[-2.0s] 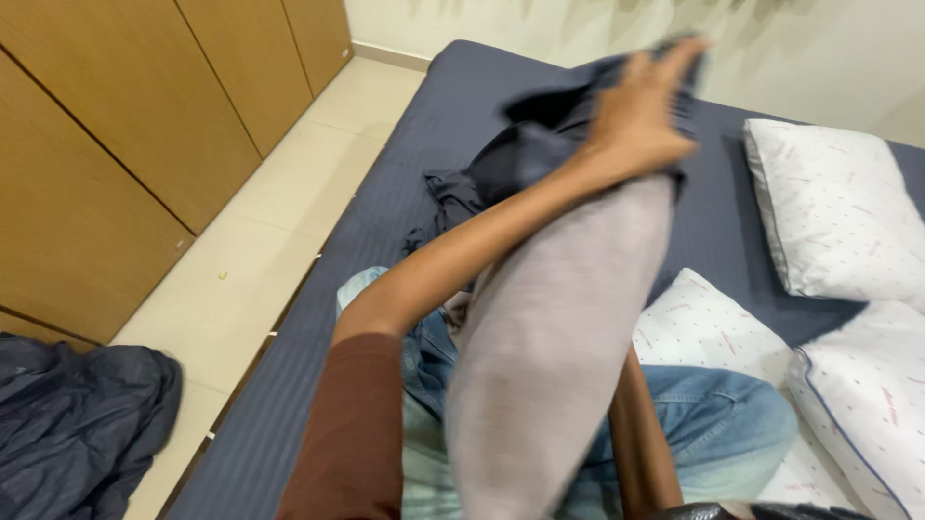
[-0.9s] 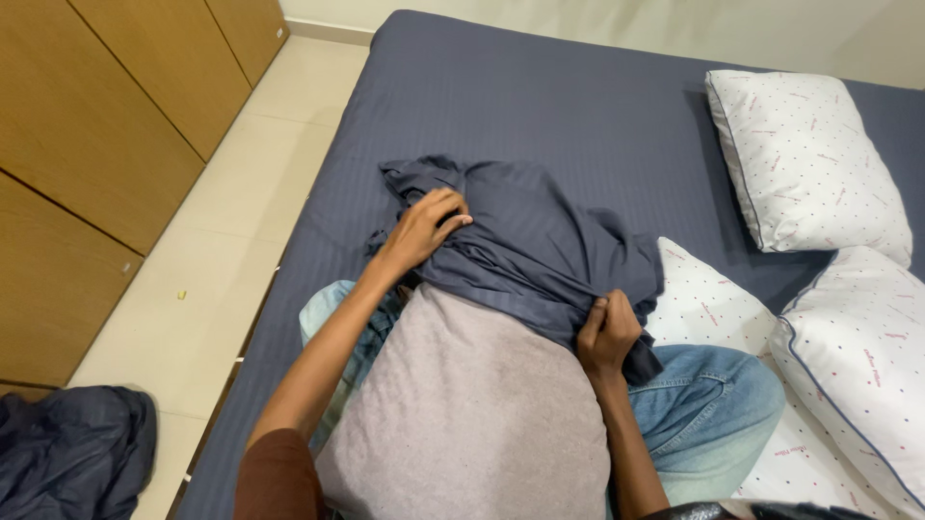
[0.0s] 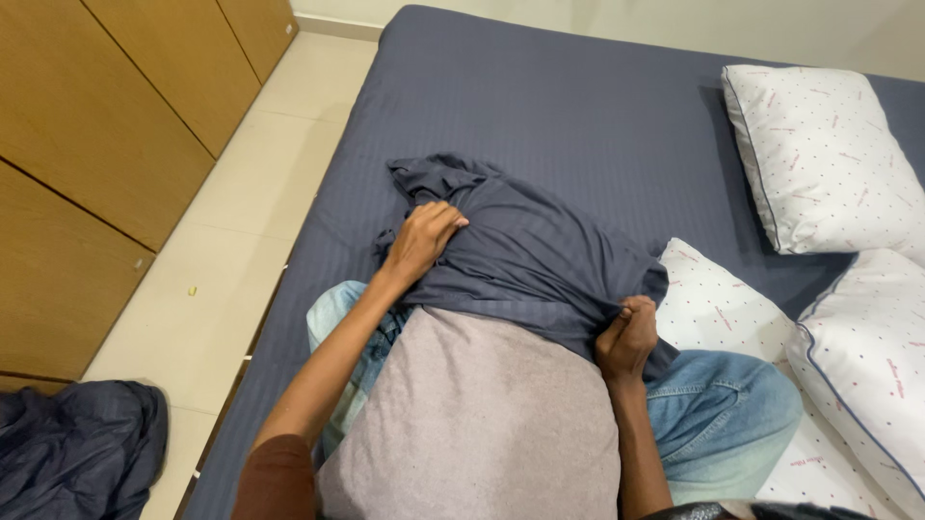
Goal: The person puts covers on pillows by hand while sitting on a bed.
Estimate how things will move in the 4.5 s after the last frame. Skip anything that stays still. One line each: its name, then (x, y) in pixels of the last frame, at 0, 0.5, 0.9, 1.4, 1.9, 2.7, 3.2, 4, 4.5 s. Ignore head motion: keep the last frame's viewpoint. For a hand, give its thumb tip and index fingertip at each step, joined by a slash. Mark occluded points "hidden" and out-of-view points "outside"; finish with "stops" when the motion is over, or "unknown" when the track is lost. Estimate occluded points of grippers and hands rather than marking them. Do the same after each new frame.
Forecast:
dark grey striped pillowcase with logo: (532, 257) (527, 264) (538, 269) (529, 273) (535, 269) (496, 258) (501, 261) (507, 261) (525, 279)
left hand: (466, 223)/(460, 220) (452, 275)/(442, 264) (494, 270)/(478, 270) (471, 293)/(446, 302) (462, 290)/(484, 266) (605, 265)/(599, 261) (589, 313)/(573, 315) (624, 250)/(616, 225) (567, 235)/(566, 224)
right hand: (626, 300)/(621, 303) (605, 285)/(609, 292) (615, 284)/(620, 282) (631, 279)/(629, 281) (628, 284)/(639, 262) (618, 267)/(633, 243) (599, 266)/(623, 245) (645, 279)/(631, 288) (619, 304)/(617, 311)

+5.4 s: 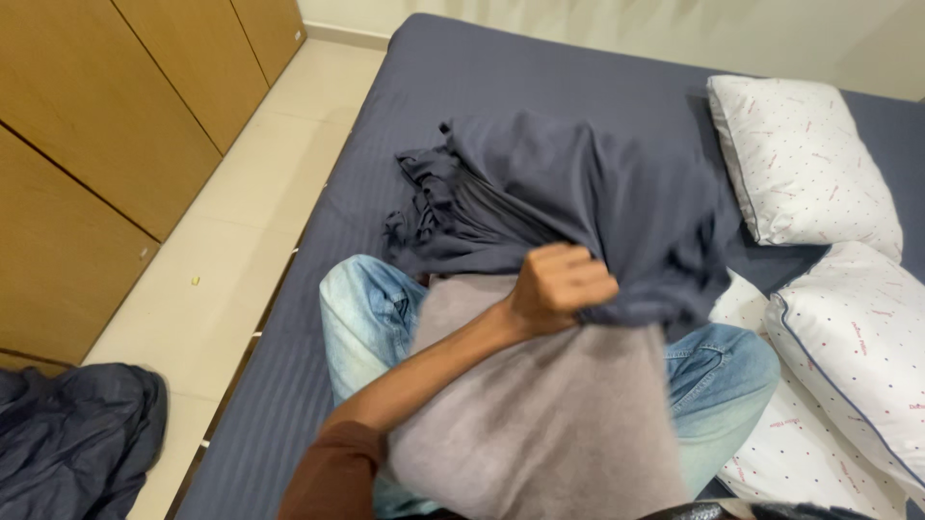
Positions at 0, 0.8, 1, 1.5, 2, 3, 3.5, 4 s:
grey-beige pillow: (542, 383) (491, 314) (493, 323) (496, 318) (503, 337) (497, 341) (492, 335) (492, 349)
dark grey striped pillowcase with logo: (593, 214) (484, 168) (498, 176) (508, 193) (492, 219) (513, 225) (501, 213) (499, 232)
left hand: (602, 282)/(598, 283) (452, 196)/(444, 173) (473, 197)/(470, 198) (474, 195)/(456, 191) (481, 277)/(459, 293) (480, 222)/(461, 231) (454, 211)/(444, 201) (444, 260)/(430, 265)
right hand: (657, 325)/(665, 296) (539, 208)/(540, 173) (551, 209)/(569, 180) (571, 230)/(572, 246) (573, 226)/(578, 219) (580, 239)/(585, 240) (588, 239)/(590, 243) (577, 239)/(583, 247)

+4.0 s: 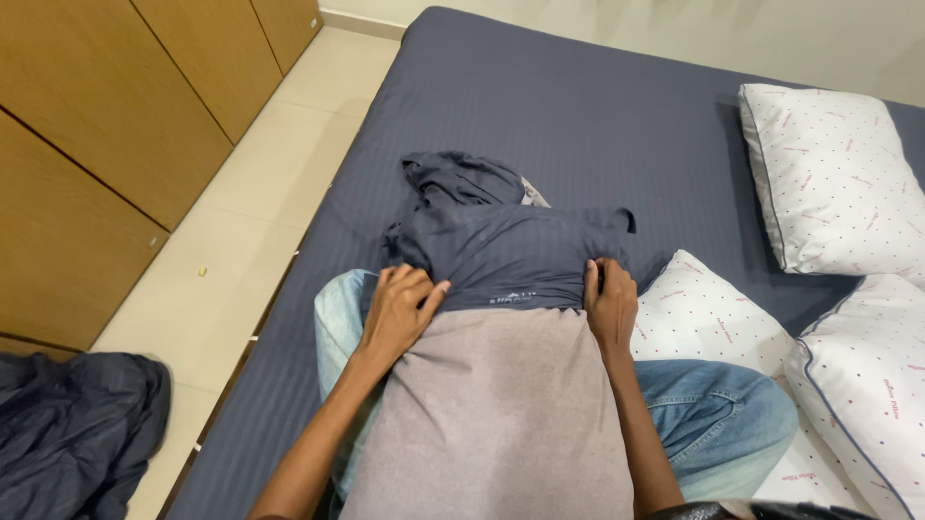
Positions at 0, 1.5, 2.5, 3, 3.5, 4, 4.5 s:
grey-beige pillow: (494, 383) (510, 386) (513, 394) (531, 394) (521, 406) (517, 394) (521, 423)
dark grey striped pillowcase with logo: (506, 257) (531, 252) (544, 255) (531, 247) (524, 265) (528, 273) (533, 287)
left hand: (446, 289)/(432, 292) (527, 289)/(502, 287) (513, 275)/(484, 260) (647, 293)/(658, 271) (615, 350)/(606, 349) (574, 443)/(555, 407) (495, 348)/(474, 349)
right hand: (591, 266)/(597, 274) (605, 263)/(605, 254) (610, 283)/(621, 303) (616, 306)/(616, 312) (670, 290)/(671, 281) (607, 310)/(608, 304) (577, 352)/(591, 315)

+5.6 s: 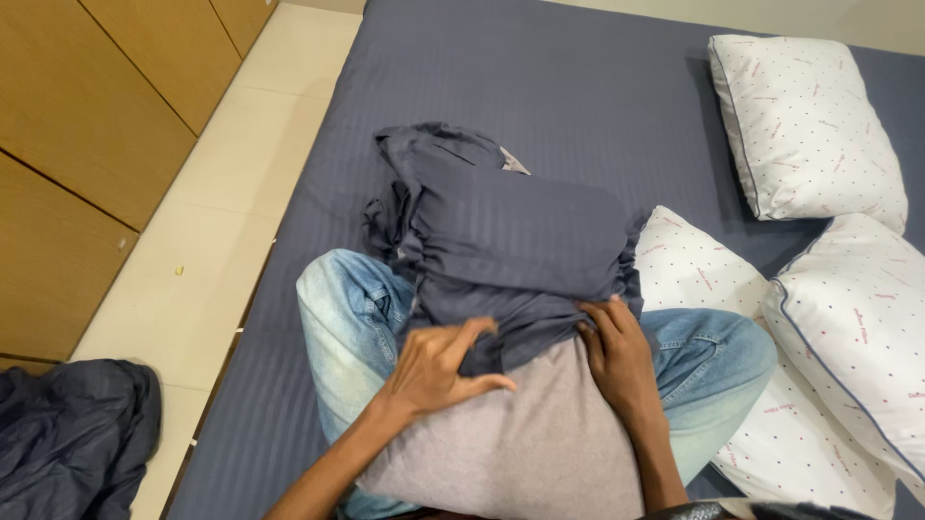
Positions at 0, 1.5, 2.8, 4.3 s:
grey-beige pillow: (520, 412) (467, 322) (556, 347) (450, 281)
dark grey striped pillowcase with logo: (517, 260) (589, 116) (619, 196) (464, 146)
left hand: (504, 374)/(485, 331) (610, 252)/(627, 248) (512, 250)/(509, 225) (546, 299)/(514, 208)
right hand: (581, 326)/(594, 302) (590, 279)/(589, 260) (638, 238)/(653, 243) (565, 219)/(558, 190)

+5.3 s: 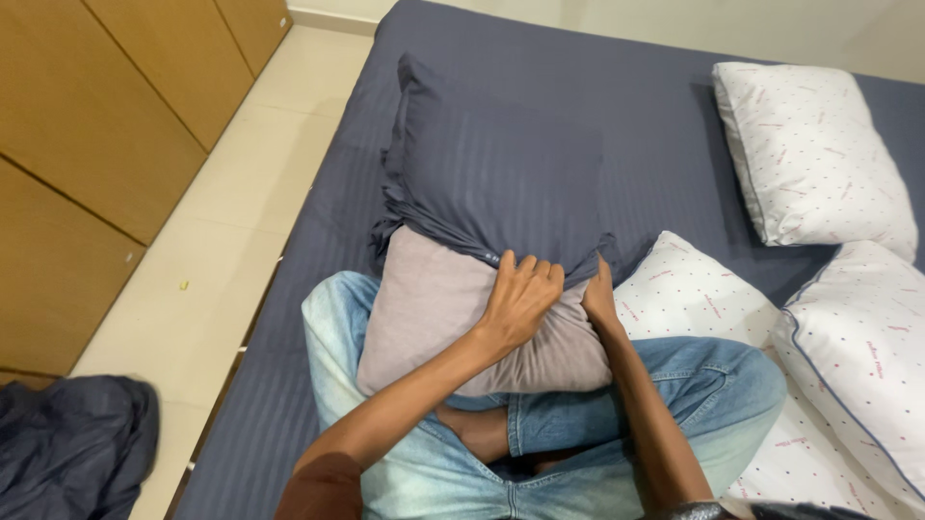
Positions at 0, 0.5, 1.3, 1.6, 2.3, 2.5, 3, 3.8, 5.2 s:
grey-beige pillow: (470, 303) (546, 285) (434, 282) (455, 333) (466, 375) (482, 383) (506, 318) (381, 248) (585, 120)
dark grey striped pillowcase with logo: (499, 170) (531, 45) (449, 141) (437, 180) (453, 211) (436, 220) (442, 175) (459, 149) (493, 6)
left hand: (532, 291)/(544, 292) (499, 238)/(487, 240) (390, 194)/(382, 149) (393, 308)/(387, 296) (403, 311)/(385, 303) (413, 365)/(404, 332) (392, 305)/(381, 289) (486, 254)/(496, 223) (427, 226)/(375, 190)
right hand: (599, 265)/(596, 246) (485, 137)/(449, 130) (478, 196)/(469, 167) (494, 242)/(485, 211) (531, 284)/(532, 261) (559, 284)/(552, 255) (570, 228)/(566, 192) (519, 264)/(523, 246) (594, 133)/(606, 108)

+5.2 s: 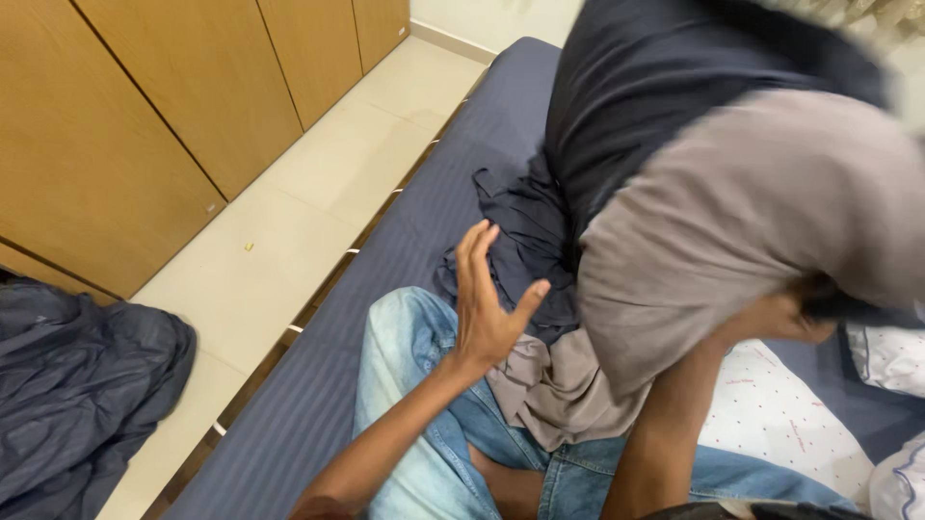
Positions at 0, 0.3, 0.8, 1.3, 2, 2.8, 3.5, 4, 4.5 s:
grey-beige pillow: (730, 217) (620, 270) (601, 297) (559, 281) (573, 295) (629, 344) (656, 371) (644, 369) (631, 367)
dark grey striped pillowcase with logo: (665, 79) (612, 121) (590, 178) (592, 181) (605, 208) (601, 240) (578, 245) (601, 248) (595, 258)
left hand: (543, 282)/(504, 234) (554, 204)/(542, 182) (642, 243)/(653, 226) (672, 249)/(666, 253) (513, 204)/(522, 189) (486, 301)/(495, 297) (650, 334)/(680, 322) (663, 306)/(652, 306) (583, 376)/(582, 359)
right hand: (737, 232)/(758, 211) (650, 343)/(645, 346) (691, 291)/(707, 286) (670, 297)/(684, 273) (687, 320)/(689, 301) (531, 264)/(525, 231) (701, 365)/(700, 351) (675, 379)/(673, 378) (622, 424)/(638, 413)

